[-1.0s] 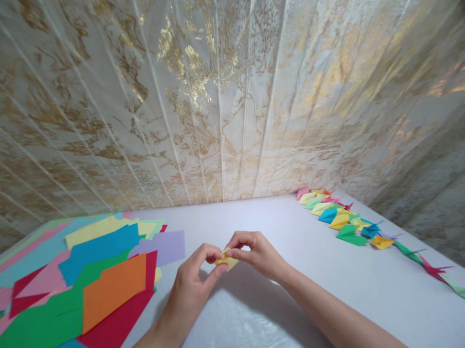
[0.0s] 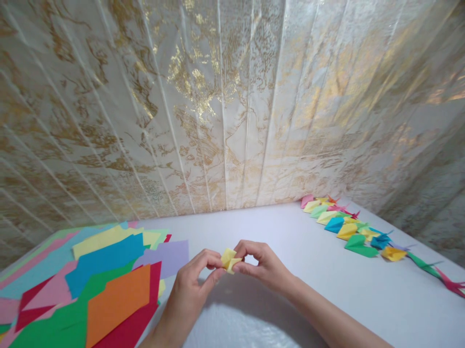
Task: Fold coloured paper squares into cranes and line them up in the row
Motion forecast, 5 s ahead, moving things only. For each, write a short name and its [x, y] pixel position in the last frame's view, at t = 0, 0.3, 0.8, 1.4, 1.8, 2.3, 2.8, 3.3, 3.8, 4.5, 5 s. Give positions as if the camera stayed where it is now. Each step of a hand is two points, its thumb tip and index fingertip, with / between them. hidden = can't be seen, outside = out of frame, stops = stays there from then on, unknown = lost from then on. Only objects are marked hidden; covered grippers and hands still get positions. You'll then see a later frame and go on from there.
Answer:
pale yellow origami paper: [230, 260] [230, 262] [229, 266] [225, 266] [226, 274] [227, 270] [227, 276] [229, 273] [230, 273] [232, 278] [231, 278]
left hand: [223, 268]/[224, 273] [223, 264]/[219, 271] [225, 266]/[220, 262] [227, 262]/[220, 280] [230, 269]/[219, 286] [229, 273]/[227, 289] [214, 276]/[227, 278] [226, 280]/[230, 283] [221, 272]/[223, 277] [222, 272]/[222, 281] [223, 278]/[223, 281]
right hand: [231, 268]/[237, 270] [230, 265]/[238, 271] [228, 265]/[234, 250] [229, 263]/[234, 275] [226, 265]/[230, 272] [228, 262]/[231, 269] [234, 276]/[231, 280] [241, 284]/[233, 281] [238, 267]/[234, 271] [238, 268]/[232, 264] [237, 277]/[234, 275]

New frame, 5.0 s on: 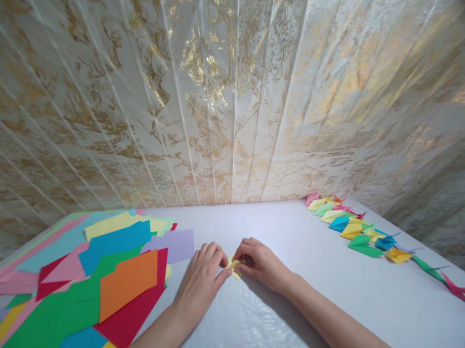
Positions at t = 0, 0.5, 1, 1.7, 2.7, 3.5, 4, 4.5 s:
left hand: [227, 267]/[227, 270] [225, 262]/[225, 270] [226, 261]/[224, 269] [224, 261]/[227, 259] [228, 268]/[230, 267] [226, 264]/[226, 271] [225, 265]/[232, 262] [223, 266]/[231, 262]
right hand: [240, 268]/[237, 265] [240, 257]/[242, 262] [238, 262]/[240, 263] [241, 261]/[240, 258] [246, 264]/[241, 262] [240, 259]/[240, 265] [240, 261]/[241, 264] [245, 262]/[239, 257]

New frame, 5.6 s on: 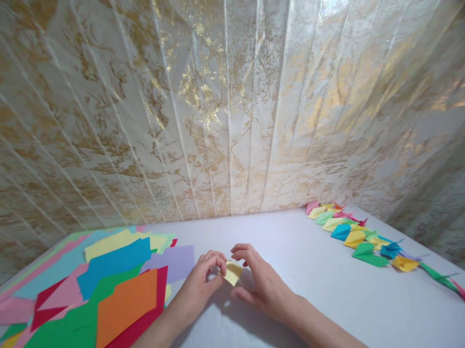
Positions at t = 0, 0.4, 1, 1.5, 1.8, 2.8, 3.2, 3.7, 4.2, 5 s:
pale yellow origami paper: [232, 274] [229, 291] [236, 290] [232, 284] [231, 284] [229, 290] [232, 287] [233, 288] [232, 285] [232, 272]
left hand: [224, 274]/[223, 279] [221, 280]/[227, 284] [229, 295]/[229, 297] [223, 282]/[225, 293] [222, 282]/[225, 292] [213, 300]/[227, 287] [217, 295]/[228, 286] [216, 297]/[228, 287] [220, 297]/[227, 286] [233, 271]/[230, 266]
right hand: [234, 291]/[231, 266] [235, 291]/[236, 294] [246, 302]/[239, 291] [237, 283]/[239, 284] [235, 282]/[240, 282] [232, 287]/[238, 280] [230, 291]/[237, 280] [249, 286]/[237, 277] [240, 287]/[230, 287] [233, 273]/[228, 270]

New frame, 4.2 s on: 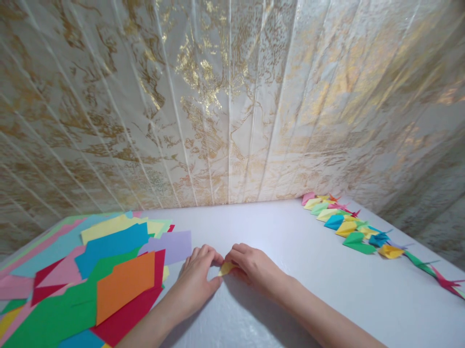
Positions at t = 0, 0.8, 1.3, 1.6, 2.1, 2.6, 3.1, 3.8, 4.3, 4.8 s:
pale yellow origami paper: [227, 268] [228, 255] [223, 251] [222, 253] [228, 262] [228, 259] [229, 258] [227, 253] [227, 252] [228, 256]
left hand: [215, 279]/[222, 269] [229, 254]/[225, 251] [227, 252]/[222, 249] [232, 256]/[225, 264] [235, 266]/[228, 277] [230, 258]/[220, 253] [230, 264]/[233, 255] [223, 256]/[223, 260] [222, 257]/[222, 261] [227, 256]/[223, 263]
right hand: [234, 269]/[225, 269] [228, 256]/[224, 254] [232, 256]/[225, 255] [233, 252]/[227, 250] [228, 253]/[232, 261] [227, 252]/[229, 258] [231, 250]/[232, 249] [230, 256]/[230, 254] [230, 256]/[228, 255] [230, 255]/[231, 261]

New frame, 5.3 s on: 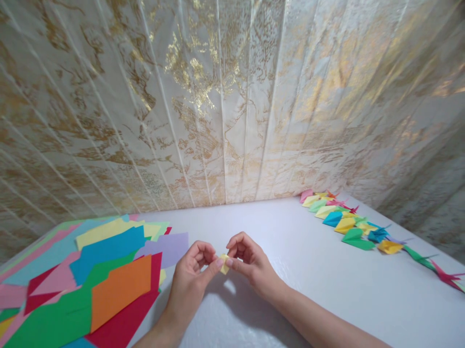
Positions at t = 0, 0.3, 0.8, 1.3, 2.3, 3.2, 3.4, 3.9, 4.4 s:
pale yellow origami paper: [224, 264] [224, 262] [230, 251] [220, 256] [223, 257] [222, 262] [223, 260] [224, 261] [226, 253]
left hand: [222, 256]/[213, 257] [222, 256]/[212, 257] [226, 258]/[229, 258] [219, 250]/[219, 265] [226, 258]/[221, 272] [226, 268]/[226, 262] [223, 264]/[225, 260] [218, 260]/[218, 266] [215, 249]/[215, 255]
right hand: [225, 260]/[229, 251] [223, 260]/[227, 253] [233, 252]/[237, 258] [229, 266]/[220, 259] [226, 257]/[228, 248] [230, 261]/[227, 262] [233, 259]/[227, 262] [233, 260]/[229, 264] [224, 263]/[227, 254]

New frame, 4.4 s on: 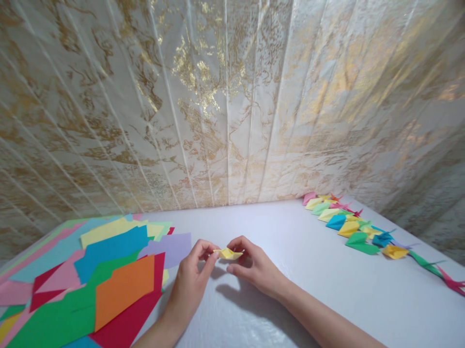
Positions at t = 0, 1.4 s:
left hand: [218, 250]/[218, 255] [225, 257]/[228, 254]
right hand: [228, 264]/[230, 255] [241, 255]/[235, 249]

